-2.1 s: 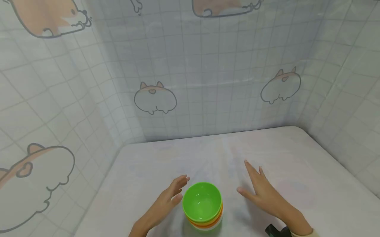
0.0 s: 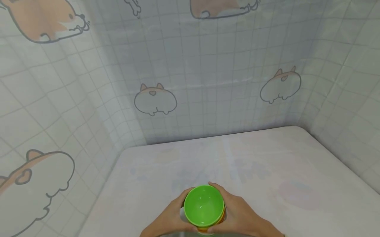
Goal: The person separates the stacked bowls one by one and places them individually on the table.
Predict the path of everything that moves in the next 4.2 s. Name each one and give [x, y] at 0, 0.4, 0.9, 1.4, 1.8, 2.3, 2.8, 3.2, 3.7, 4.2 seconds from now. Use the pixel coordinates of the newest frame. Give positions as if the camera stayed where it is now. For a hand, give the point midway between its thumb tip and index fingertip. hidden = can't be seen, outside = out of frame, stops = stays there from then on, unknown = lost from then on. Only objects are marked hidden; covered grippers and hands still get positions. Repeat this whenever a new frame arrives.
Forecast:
green plastic bowl: [204, 206] [202, 203] [204, 201] [204, 200] [204, 201] [214, 188] [231, 177] [242, 167] [246, 165] [246, 169]
right hand: [204, 207] [202, 204] [203, 202] [204, 200] [205, 200] [215, 189] [232, 179] [243, 170] [247, 168] [246, 173]

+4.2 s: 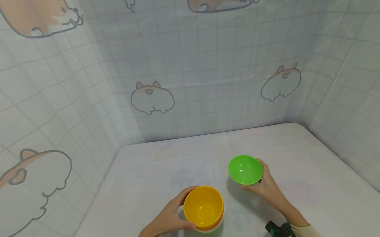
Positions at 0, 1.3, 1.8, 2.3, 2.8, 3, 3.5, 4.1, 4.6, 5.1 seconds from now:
green plastic bowl: [245, 170] [254, 185] [255, 183] [256, 185] [259, 185] stops
right hand: [246, 173] [247, 182] [250, 182] [252, 183] [256, 175] [254, 173] [238, 180] [220, 197] [209, 208] [207, 210]

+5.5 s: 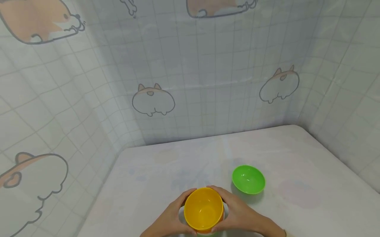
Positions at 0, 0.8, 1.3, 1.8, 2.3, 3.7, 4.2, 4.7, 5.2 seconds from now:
yellow plastic bowl: [204, 209] [203, 208] [206, 205] [210, 198] [228, 182] [279, 168] [284, 170] [285, 175] [285, 180]
right hand: [204, 207] [205, 208] [206, 206] [212, 199] [231, 184] [281, 172] [287, 174] [287, 179] [288, 184]

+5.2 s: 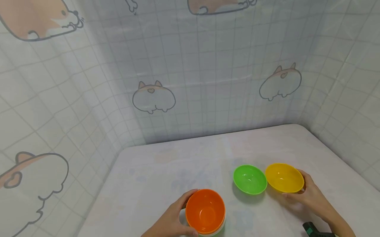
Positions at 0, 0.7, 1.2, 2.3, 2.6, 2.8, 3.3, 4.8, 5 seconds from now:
orange plastic bowl: [205, 211] [205, 211] [205, 211] [205, 211] [205, 211] [208, 206] [207, 206] [229, 168] hidden
right hand: [287, 182] [289, 183] [292, 171] [219, 191] [212, 202] [207, 205] [204, 207] [226, 170] unknown

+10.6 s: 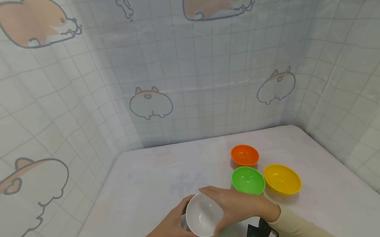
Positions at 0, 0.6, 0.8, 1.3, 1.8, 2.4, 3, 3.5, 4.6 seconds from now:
pale pinkish-white bowl: [204, 215] [203, 215] [203, 215] [202, 213] [206, 196] [225, 173] [238, 166] [243, 161] [263, 150]
right hand: [200, 212] [197, 214] [196, 214] [196, 212] [201, 194] [221, 173] [233, 167] [240, 161] [262, 149]

